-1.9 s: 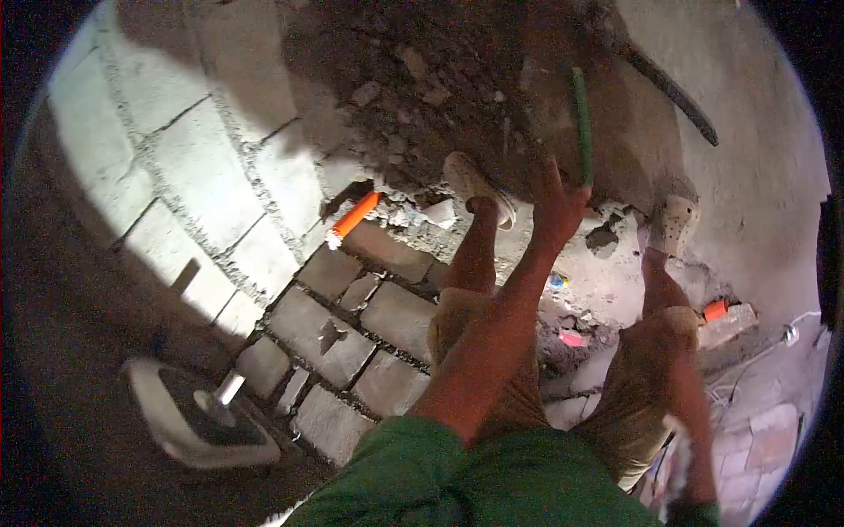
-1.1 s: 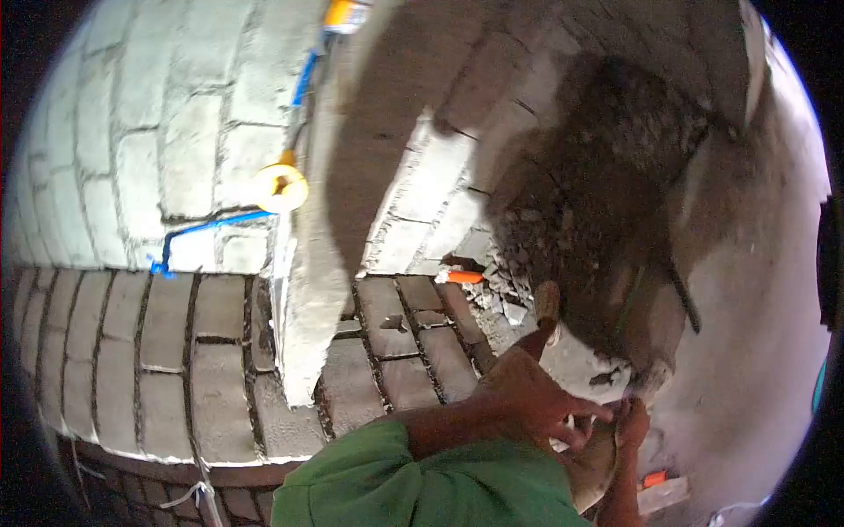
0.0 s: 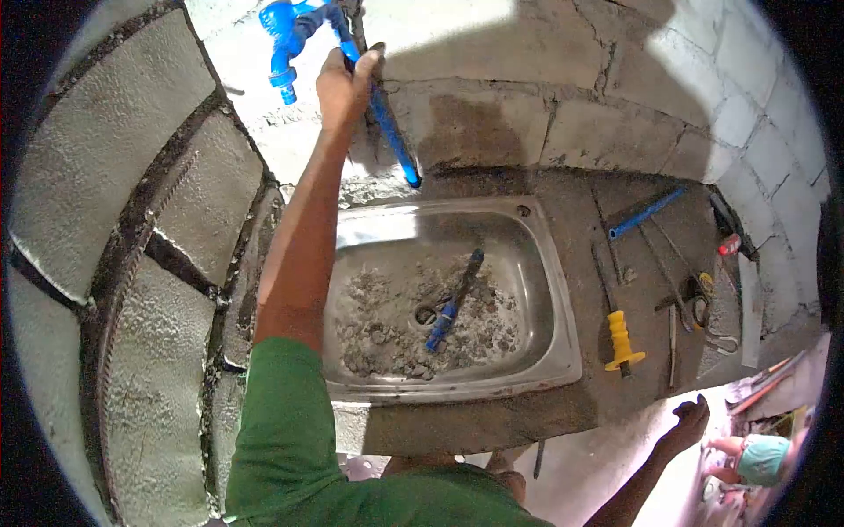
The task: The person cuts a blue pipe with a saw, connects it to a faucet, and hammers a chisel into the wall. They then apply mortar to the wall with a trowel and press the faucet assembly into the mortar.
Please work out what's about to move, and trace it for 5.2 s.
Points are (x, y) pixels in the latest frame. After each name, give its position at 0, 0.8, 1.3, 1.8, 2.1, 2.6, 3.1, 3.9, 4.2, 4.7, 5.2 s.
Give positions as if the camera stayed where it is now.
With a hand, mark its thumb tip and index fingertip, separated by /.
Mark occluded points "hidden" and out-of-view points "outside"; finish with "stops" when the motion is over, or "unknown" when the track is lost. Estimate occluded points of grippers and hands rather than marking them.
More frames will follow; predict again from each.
blue faucet with elbow pipe: (310, 18) (393, 6) (363, 0) outside (349, 19) outside outside outside outside outside hidden
straight blue pipe: (396, 142) (403, 154) (403, 158) (410, 108) (406, 104) (412, 132) (409, 143) stops
left hand: (378, 53)/(357, 60) (398, 41)/(385, 47) (405, 44)/(392, 48) (419, 126)/(404, 125) (414, 120)/(401, 113) (421, 139)/(404, 138) (409, 326)/(384, 299) (395, 359)/(360, 354) (388, 358)/(360, 356) unknown
right hand: (700, 405)/(698, 396) (486, 23)/outside (367, 9)/outside (374, 1)/outside outside (452, 20)/outside (650, 348)/(652, 337) (653, 347)/(642, 342) (652, 352)/(645, 343) (642, 345)/(640, 339) (635, 341)/(636, 329)

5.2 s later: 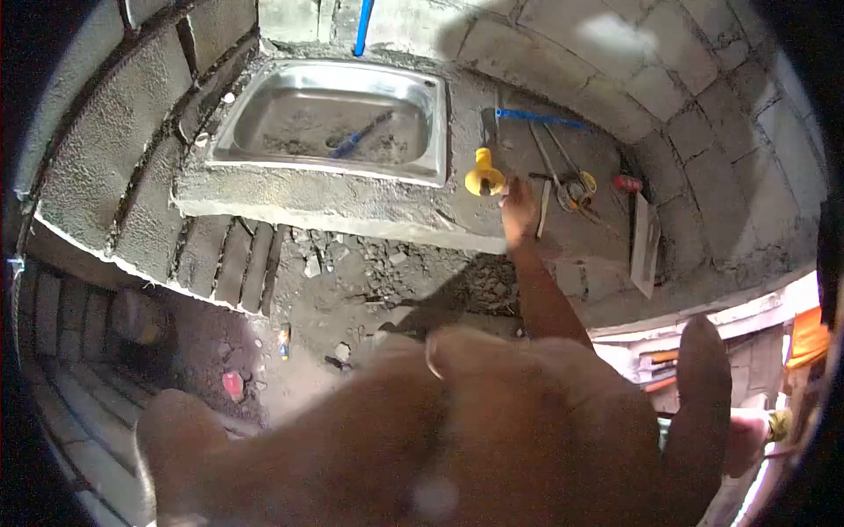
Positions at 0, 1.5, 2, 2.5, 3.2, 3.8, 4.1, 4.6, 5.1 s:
blue faucet with elbow pipe: hidden outside outside outside (656, 16) (544, 66) (465, 145) (609, 210) (605, 382)
straight blue pipe: (363, 29) (367, 17) (383, 5) outside (342, 150) (291, 134) (263, 160) (302, 155) (287, 157)
chisel with yellow handle: (484, 163) (484, 163) (484, 163) (484, 163) (484, 163) (484, 163) (482, 157) (567, 208) (557, 406)
left hand: (551, 379)/(571, 351) (372, 1)/outside (373, 3)/(366, 2) outside (513, 104)/(503, 86) (307, 114)/(310, 85) (271, 137)/(273, 130) (302, 134)/(299, 123) (303, 138)/(299, 134)
right hand: (506, 193)/(509, 184) outside outside unknown

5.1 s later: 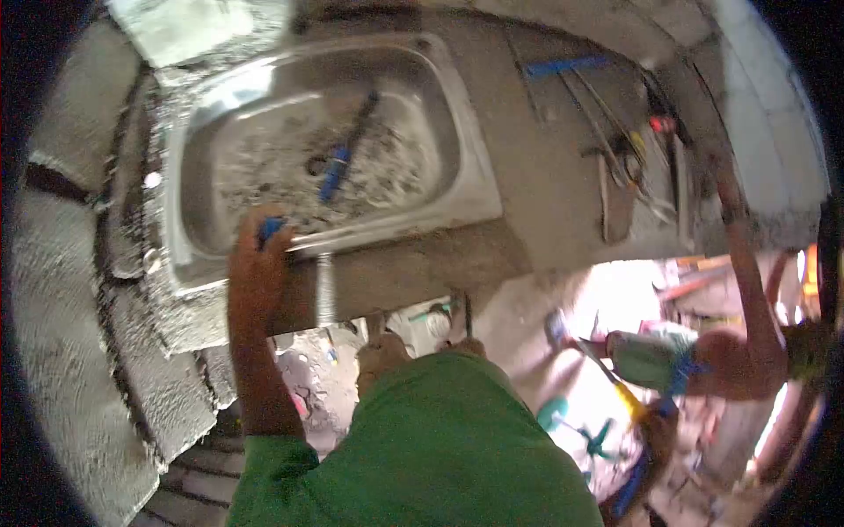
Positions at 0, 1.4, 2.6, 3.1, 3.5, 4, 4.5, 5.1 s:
blue faucet with elbow pipe: (673, 393) (592, 325) (634, 180) (637, 189) (673, 162) (714, 160) (672, 180) (595, 348)
straight blue pipe: (269, 231) (408, 354) (503, 311) (529, 319) (465, 356) (252, 202) (338, 167) (338, 167)
chisel with yellow handle: (628, 399) (584, 335) hidden hidden hidden hidden hidden hidden
left hand: (286, 229)/(275, 217) (491, 283)/(457, 299) (553, 353)/(530, 327) (594, 334)/(575, 325) (593, 309)/(558, 293) (446, 126)/(433, 101) (504, 157)/(472, 119) (591, 276)/(561, 298)
right hand: (629, 401)/(637, 390) (603, 340)/(600, 319) (616, 220)/(619, 199) (637, 224)/(630, 188) (656, 182)/(654, 168) (702, 160)/(690, 164) (657, 183)/(647, 194) (659, 227)/(668, 196)

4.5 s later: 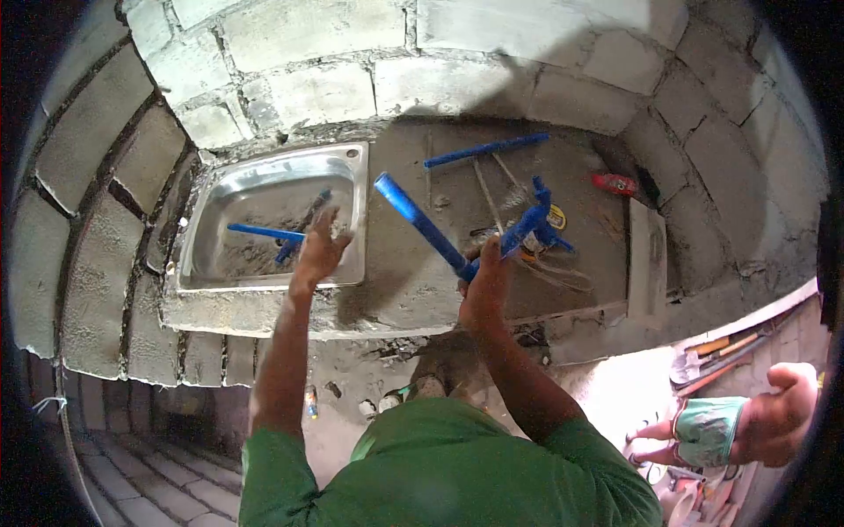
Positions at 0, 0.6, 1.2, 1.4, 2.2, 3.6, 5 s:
blue faucet with elbow pipe: (517, 235) (340, 370) (333, 414) (339, 420) (283, 381) (257, 354) (293, 379)
metal-framed hacksaw: (508, 204) (508, 204) (530, 192) (425, 252) (323, 334) (301, 290) (293, 272)
left hand: (353, 234)/(337, 209) (287, 290)/(304, 316) (321, 342)/(328, 351) (324, 343)/(330, 349) (286, 303)/(285, 301) (291, 303)/(284, 296) (287, 293)/(280, 297)
right hand: (489, 240)/(480, 254) (535, 295)/(538, 257) (589, 276)/(581, 272) (501, 340)/(505, 336) (387, 385)/(397, 372) (355, 340)/(366, 327) (341, 318)/(349, 296)

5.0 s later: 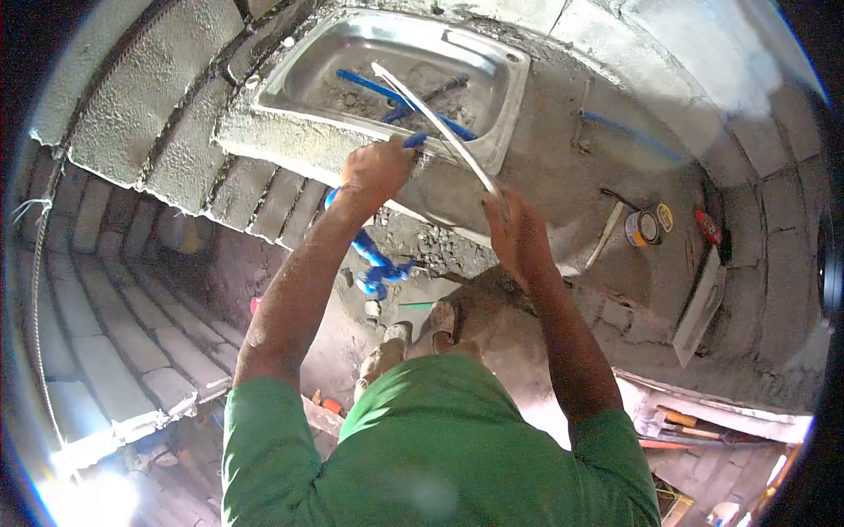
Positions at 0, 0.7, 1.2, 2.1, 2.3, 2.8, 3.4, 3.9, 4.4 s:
blue faucet with elbow pipe: (365, 248) (360, 244) (362, 241) (336, 255) (348, 256) (345, 245) (342, 229) (344, 224) (339, 217)
metal-framed hacksaw: (439, 129) (425, 139) (424, 147) (428, 125) (409, 151) (425, 111) (428, 137) (431, 121) (417, 133)
left hand: (409, 150)/(394, 152) (390, 165)/(396, 162) (389, 158)/(386, 167) (390, 162)/(372, 158) (392, 160)/(375, 154) (389, 152)/(373, 149) (394, 139)/(379, 158) (391, 146)/(373, 166) (392, 144)/(376, 165)
right hand: (485, 202)/(496, 184) (493, 237)/(502, 225) (483, 234)/(491, 218) (491, 224)/(499, 206) (471, 234)/(481, 211) (470, 200)/(475, 189) (495, 231)/(498, 206) (490, 215)/(493, 199) (476, 209)/(478, 193)

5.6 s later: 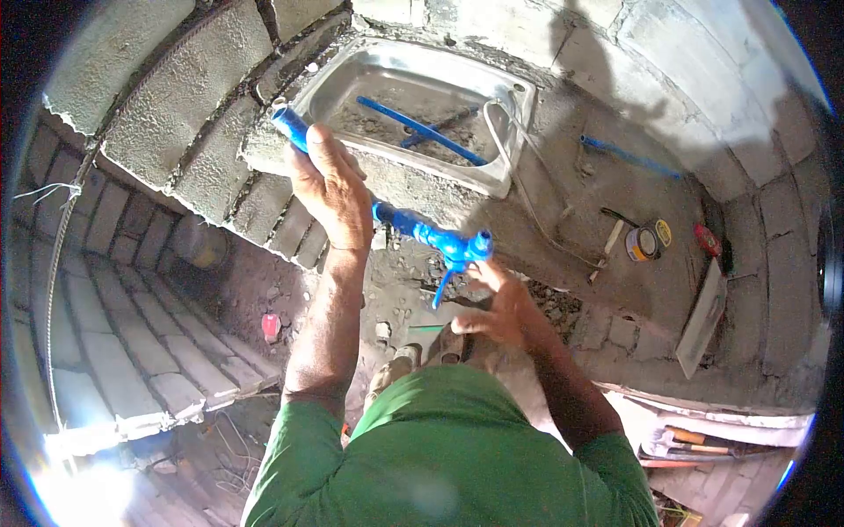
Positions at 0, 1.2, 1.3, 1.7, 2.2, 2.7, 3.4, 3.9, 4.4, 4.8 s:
blue faucet with elbow pipe: (415, 229) (419, 259) (415, 263) (442, 279) (476, 272) (469, 324) (455, 286) (494, 207) (468, 215) (455, 221)
left hand: (317, 130)/(332, 145) (382, 227)/(345, 213) (397, 219)/(362, 201) (478, 399)/(498, 369) (522, 438)/(549, 408) (461, 486)/(520, 472) (478, 467)/(505, 451) (429, 308)/(414, 257) (388, 259)/(411, 245) (410, 213)/(417, 212)
right hand: (447, 323)/(456, 255) (457, 283)/(462, 271) (450, 301)/(454, 290) (480, 317)/(466, 289) (510, 304)/(513, 270) (501, 335)/(498, 306) (505, 256)/(506, 231) (535, 210)/(547, 184) (501, 223)/(523, 199) (523, 222)/(518, 203)

